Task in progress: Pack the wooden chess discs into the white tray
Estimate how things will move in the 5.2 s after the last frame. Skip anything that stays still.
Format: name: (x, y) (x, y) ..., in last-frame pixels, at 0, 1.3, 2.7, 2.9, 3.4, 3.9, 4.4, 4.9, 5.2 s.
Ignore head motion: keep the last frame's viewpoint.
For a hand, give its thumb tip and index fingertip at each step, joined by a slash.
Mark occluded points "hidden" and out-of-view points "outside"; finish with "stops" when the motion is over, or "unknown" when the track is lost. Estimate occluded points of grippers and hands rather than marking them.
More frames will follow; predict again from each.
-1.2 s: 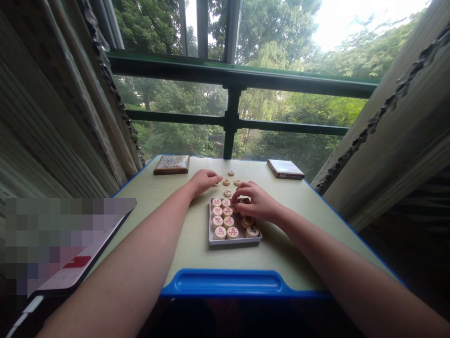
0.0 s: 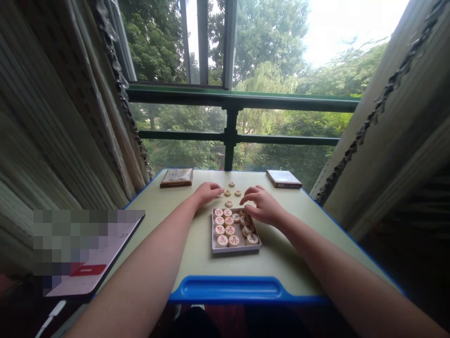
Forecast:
wooden chess disc: (229, 204) (229, 204) (229, 204) (229, 204) (229, 204) (229, 204) (226, 196) (231, 191) (235, 190)
left hand: (227, 189)/(223, 193) (225, 190)/(223, 193) (224, 190)/(223, 193) (223, 190)/(223, 193) (228, 191)/(228, 191) (232, 201)/(232, 197) (230, 198)/(228, 194) (232, 190)/(230, 187) (233, 191)/(231, 190)
right hand: (246, 206)/(239, 207) (236, 218)/(236, 216) (236, 221)/(233, 216) (236, 219)/(232, 215) (237, 218)/(232, 214) (241, 198)/(237, 200) (245, 193)/(241, 193) (235, 198)/(234, 190) (235, 196)/(234, 191)

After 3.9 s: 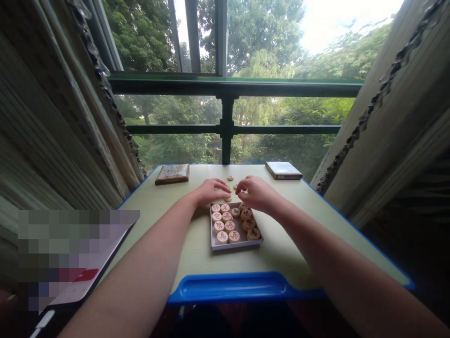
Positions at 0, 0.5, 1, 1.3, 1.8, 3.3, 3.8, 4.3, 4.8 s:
wooden chess disc: (228, 199) (224, 191) (229, 185) (233, 184) (232, 190) (233, 209) stops
left hand: (230, 196)/(230, 191) (229, 192)/(226, 188) (230, 183)/(228, 181) (231, 185)/(229, 184) (231, 183)/(229, 185) (222, 171)/(223, 183) (222, 172)/(221, 183) (216, 167)/(219, 178) (217, 167)/(219, 178)
right hand: (240, 192)/(235, 194) (244, 186)/(240, 187) (234, 192)/(232, 184) (233, 190)/(232, 185) (236, 194)/(236, 189) (237, 217)/(231, 207) stops

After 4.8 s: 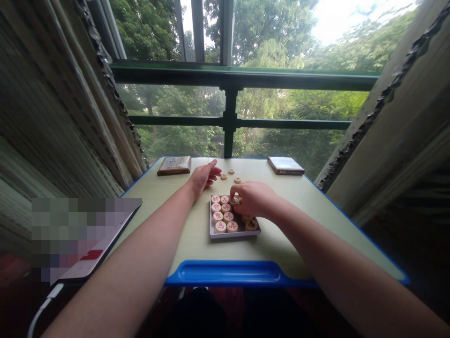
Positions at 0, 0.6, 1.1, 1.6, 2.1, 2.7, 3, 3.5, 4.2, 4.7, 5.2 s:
left hand: (218, 159)/(221, 171) (219, 159)/(221, 170) (220, 161)/(221, 172) (221, 165)/(220, 174) (222, 181)/(226, 183) (216, 181)/(223, 179) (215, 180)/(223, 176) (222, 184)/(224, 179) (222, 181)/(223, 176) stops
right hand: (237, 207)/(232, 197) (235, 206)/(232, 196) (235, 203)/(234, 195) (245, 184)/(241, 180) (257, 186)/(256, 185) (253, 181)/(250, 179) (253, 183)/(246, 179) (244, 183)/(238, 178) (242, 182)/(240, 179) (244, 182)/(240, 179) (249, 183)/(246, 176)

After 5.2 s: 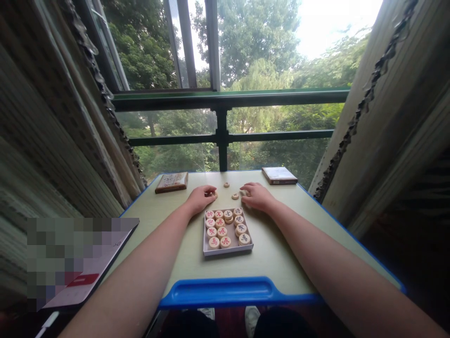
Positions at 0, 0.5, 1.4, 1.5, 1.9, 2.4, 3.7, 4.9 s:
wooden chess disc: (214, 195) (216, 197) (217, 196) (218, 197) (218, 198) (218, 199) (220, 198) (232, 190)
wooden chess disc: hidden (257, 200) (253, 202) (253, 204) (248, 206) (248, 206) (248, 206) hidden
left hand: (218, 197)/(217, 190) (219, 198)/(218, 189) (219, 199)/(219, 192) (220, 198)/(220, 192) (219, 198)/(221, 192) (219, 198)/(220, 193) (220, 200)/(220, 194) (231, 196)/(233, 193)
right hand: (243, 196)/(240, 189) (258, 190)/(257, 191) (254, 202)/(254, 201) (254, 204)/(252, 202) (256, 209)/(255, 207) (249, 200)/(246, 198) (251, 200)/(241, 196) (233, 196)/(230, 190)

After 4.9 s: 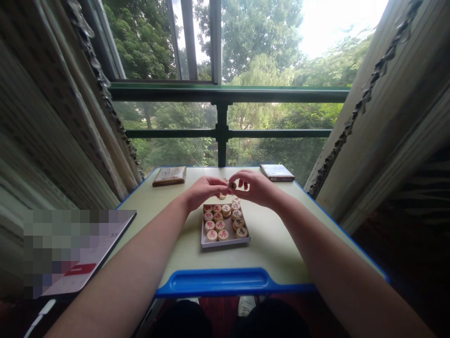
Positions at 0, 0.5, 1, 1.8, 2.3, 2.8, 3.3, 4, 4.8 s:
wooden chess disc: (231, 185) (229, 211) (225, 216) stops
wooden chess disc: hidden hidden hidden hidden hidden hidden hidden (242, 195) (230, 208)
left hand: (230, 190)/(232, 188) (218, 184)/(221, 183) (219, 184)/(221, 183) (219, 182)/(221, 182) (219, 182)/(221, 182) (219, 182)/(221, 183) (219, 182)/(221, 183) (224, 194)/(225, 195) (217, 194)/(219, 191)
right hand: (232, 191)/(229, 185) (232, 217)/(227, 211) (230, 221)/(223, 216) (230, 224)/(227, 221) (233, 220)/(228, 222) (232, 220)/(228, 221) (230, 219)/(227, 221) (241, 194)/(238, 192) (232, 216)/(226, 209)

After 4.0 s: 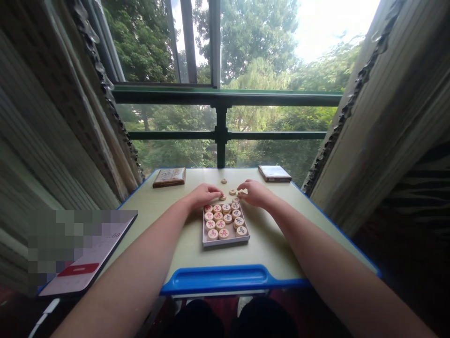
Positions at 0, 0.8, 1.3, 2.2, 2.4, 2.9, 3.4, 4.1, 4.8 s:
wooden chess disc: (241, 195) (230, 208) (227, 208) (227, 188) (226, 184) (231, 205) (229, 216) stops
left hand: (224, 195)/(224, 196) (217, 194)/(219, 192) (217, 192)/(220, 190) (224, 192)/(225, 189) (224, 190)/(224, 188) (219, 182)/(221, 184) (219, 183)/(221, 185) (215, 191)/(215, 190) (219, 199)/(218, 195)
right hand: (240, 194)/(237, 192) (232, 216)/(226, 208) (230, 214)/(222, 206) (230, 191)/(225, 186) (228, 191)/(226, 183) (232, 209)/(226, 205) (233, 218)/(224, 215) (229, 218)/(225, 213) (229, 218)/(226, 214)

